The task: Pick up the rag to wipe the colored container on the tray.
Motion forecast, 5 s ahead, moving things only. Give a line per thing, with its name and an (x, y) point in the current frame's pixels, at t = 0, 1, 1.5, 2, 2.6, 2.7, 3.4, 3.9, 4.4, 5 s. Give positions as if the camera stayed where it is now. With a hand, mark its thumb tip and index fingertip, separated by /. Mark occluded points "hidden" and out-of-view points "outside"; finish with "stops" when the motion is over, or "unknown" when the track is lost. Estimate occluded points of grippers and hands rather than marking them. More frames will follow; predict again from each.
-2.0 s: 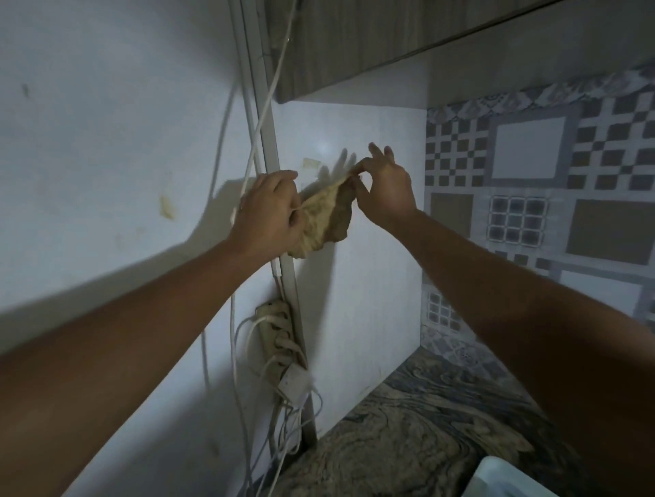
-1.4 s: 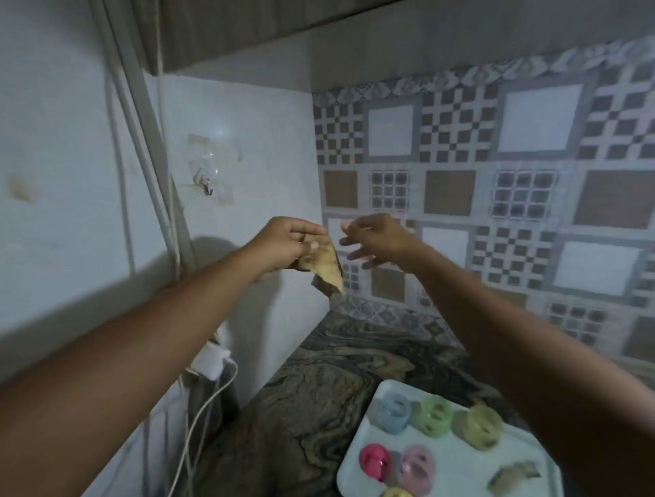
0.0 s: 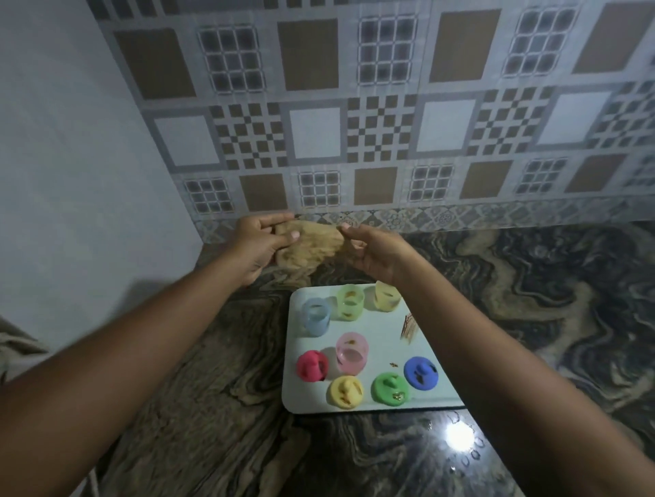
yellow-brown rag: (310, 244) (345, 279) (356, 279) (355, 264) (376, 242) (371, 240) (366, 213) (373, 202) (383, 199) (390, 199)
translucent blue cup: (315, 317) (315, 317) (315, 314) (337, 256) (351, 232) (346, 231) (350, 227) (356, 216) (360, 211) (366, 203)
left hand: (297, 238)/(295, 218) (324, 252)/(313, 244) (303, 317)/(304, 318) (318, 253)/(322, 250) (341, 208)/(343, 205) (332, 212)/(333, 209) (356, 200)/(357, 198) (359, 191)/(359, 185) (350, 181)/(353, 172) (355, 183)/(356, 179)
right hand: (339, 232)/(337, 232) (348, 274)/(357, 272) (355, 273)/(354, 275) (361, 249)/(347, 246) (342, 267)/(365, 222) (346, 261)/(362, 219) (343, 252)/(373, 207) (349, 238)/(378, 199) (353, 235)/(382, 198) (358, 235)/(387, 195)

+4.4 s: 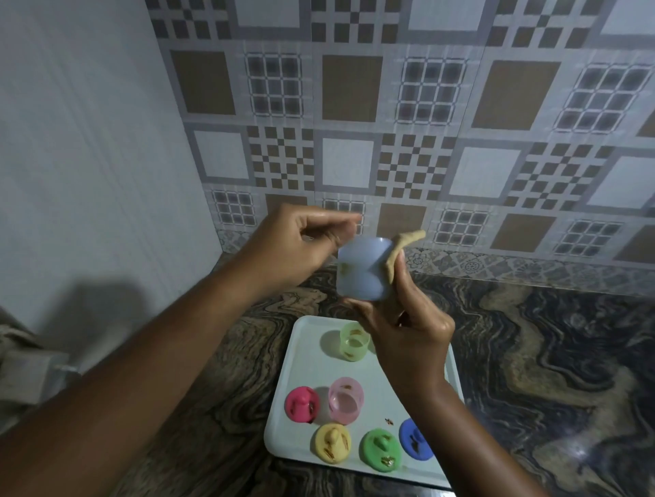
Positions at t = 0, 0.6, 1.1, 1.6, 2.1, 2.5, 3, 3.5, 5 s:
yellow-brown rag: (394, 256) (403, 257) (397, 250) (398, 245) (397, 245) (391, 245) (395, 241) (404, 237) (404, 234)
translucent blue cup: (364, 268) (372, 263) (369, 258) (372, 260) (371, 265) (367, 265) (369, 259) (376, 249) (374, 251)
left hand: (359, 235)/(366, 222) (365, 236)/(368, 231) (366, 234)/(369, 225) (376, 230)/(376, 229) (379, 229)/(382, 227) (373, 236)/(374, 233) (373, 228)/(372, 223) stops
right hand: (355, 291)/(395, 253) (361, 290)/(401, 250) (363, 284)/(398, 250) (359, 283)/(399, 249) (361, 284)/(395, 251) (357, 284)/(391, 250) (360, 282)/(396, 246) (361, 278)/(410, 235) (363, 274)/(407, 237)

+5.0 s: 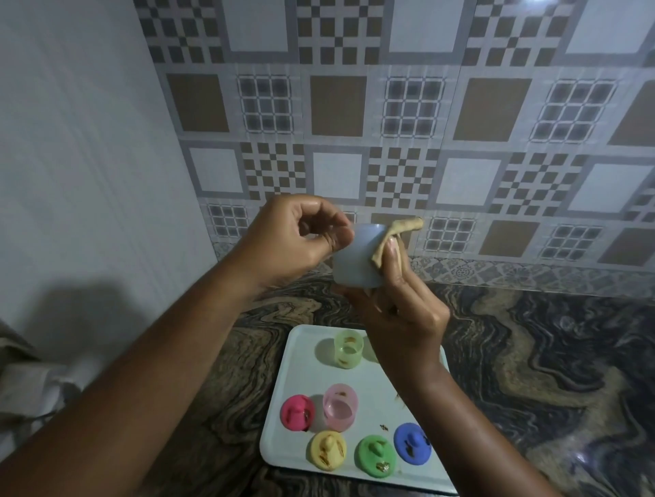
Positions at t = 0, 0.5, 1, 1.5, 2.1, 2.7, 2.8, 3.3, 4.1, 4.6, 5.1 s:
yellow-brown rag: (386, 241) (369, 252) (368, 264) (340, 267) (340, 278) (408, 321) (422, 346) (452, 413) (420, 365) (403, 340) (398, 329)
translucent blue cup: (357, 257) (349, 264) (333, 259) (322, 282) (321, 304) stops
blue lid with knob: (411, 444) (411, 444) (411, 444) (411, 444) (411, 444) (411, 444) (411, 444) (415, 444) (402, 376) (382, 353) (379, 346)
left hand: (351, 234)/(352, 227) (356, 240)/(359, 235) (327, 254)/(327, 250) (317, 290)/(314, 296) (312, 312)/(307, 318) (380, 349)/(382, 335) (397, 383)/(401, 372) (412, 432)/(417, 426) (400, 381)/(408, 378) (368, 345)/(384, 339) (366, 339)/(369, 321)
right hand: (348, 279)/(388, 244) (346, 288)/(375, 255) (367, 290)/(373, 264) (343, 280)/(339, 282) (340, 289)/(342, 280) (408, 335)/(405, 318) (422, 361)/(420, 344) (453, 431)/(453, 408) (428, 378)/(420, 355) (412, 355)/(402, 334) (408, 348)/(398, 329)

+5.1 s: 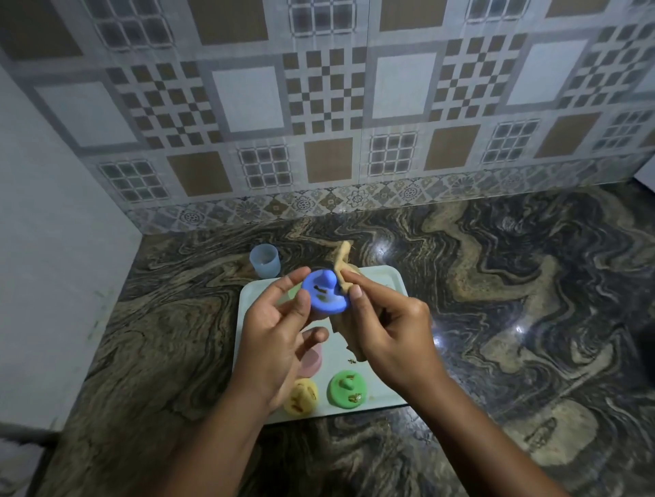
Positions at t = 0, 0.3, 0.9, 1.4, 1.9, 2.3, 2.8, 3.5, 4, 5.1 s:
yellow-brown rag: (343, 271) (339, 271) (340, 268) (332, 269) (333, 268) (330, 267) (333, 263) (328, 267) stops
blue lid with knob: (325, 292) (319, 290) (318, 286) (312, 288) (313, 289) (309, 289) (313, 289) (305, 286) stops
left hand: (308, 290)/(310, 268) (321, 304)/(303, 264) (309, 294)/(306, 268) (310, 299)/(298, 266) (306, 302)/(298, 267) (305, 303)/(295, 268) (304, 295)/(301, 266) (306, 301)/(294, 266) (294, 298)/(295, 270) (304, 308)/(298, 269)
right hand: (356, 288)/(344, 270) (351, 295)/(341, 272) (347, 292)/(336, 269) (341, 296)/(329, 272) (344, 299)/(330, 274) (344, 296)/(331, 272) (344, 289)/(333, 262) (338, 293)/(322, 269) (335, 296)/(322, 270) (333, 302)/(319, 276)

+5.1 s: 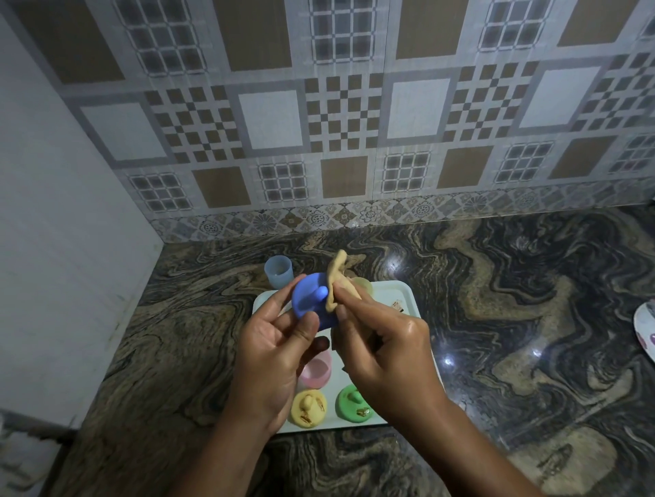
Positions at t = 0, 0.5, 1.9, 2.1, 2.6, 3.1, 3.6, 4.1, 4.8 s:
yellow-brown rag: (338, 282) (342, 277) (341, 273) (339, 278) (343, 282) (337, 324) (333, 323) (297, 232) (294, 234)
blue lid with knob: (315, 299) (322, 299) (320, 296) (319, 300) (322, 302) (313, 291) (321, 305) (266, 262) (282, 263)
left hand: (317, 318)/(313, 280) (313, 311)/(309, 275) (312, 312)/(307, 275) (298, 305)/(302, 280) (301, 308)/(307, 284) (292, 302)/(285, 275) (310, 307)/(310, 294) (260, 261)/(256, 254) (275, 257)/(276, 261)
right hand: (345, 313)/(333, 287) (350, 305)/(337, 280) (352, 304)/(340, 276) (347, 306)/(335, 281) (352, 292)/(340, 273) (349, 293)/(336, 277) (342, 298)/(326, 280) (298, 253)/(293, 247) (299, 252)/(296, 254)

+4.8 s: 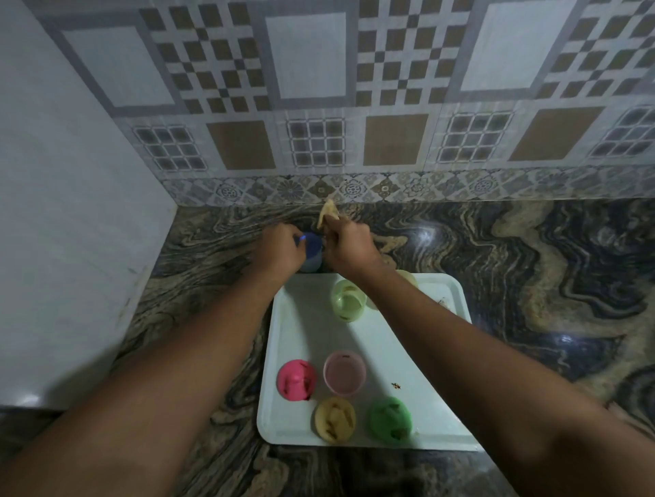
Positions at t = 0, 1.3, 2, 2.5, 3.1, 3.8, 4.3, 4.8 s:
yellow-brown rag: (327, 213) (344, 215) (369, 292) (399, 290) (414, 302) (441, 300) (427, 286) (451, 297)
translucent green cup: (348, 300) (348, 300) (348, 299) (360, 285) (367, 299) (377, 290) (378, 293) (389, 287)
left hand: (303, 239)/(303, 241) (312, 239)/(315, 227) (327, 313)/(338, 305) (332, 272)/(341, 275) (357, 274)/(362, 262) (363, 267)/(372, 254) (384, 273)/(384, 266) (372, 282)/(391, 242)
right hand: (332, 235)/(329, 237) (347, 229)/(348, 215) (378, 316)/(371, 284) (397, 305)/(396, 258) (357, 363)/(423, 281) (377, 365)/(443, 281) (365, 350)/(433, 285) (377, 363)/(467, 268)

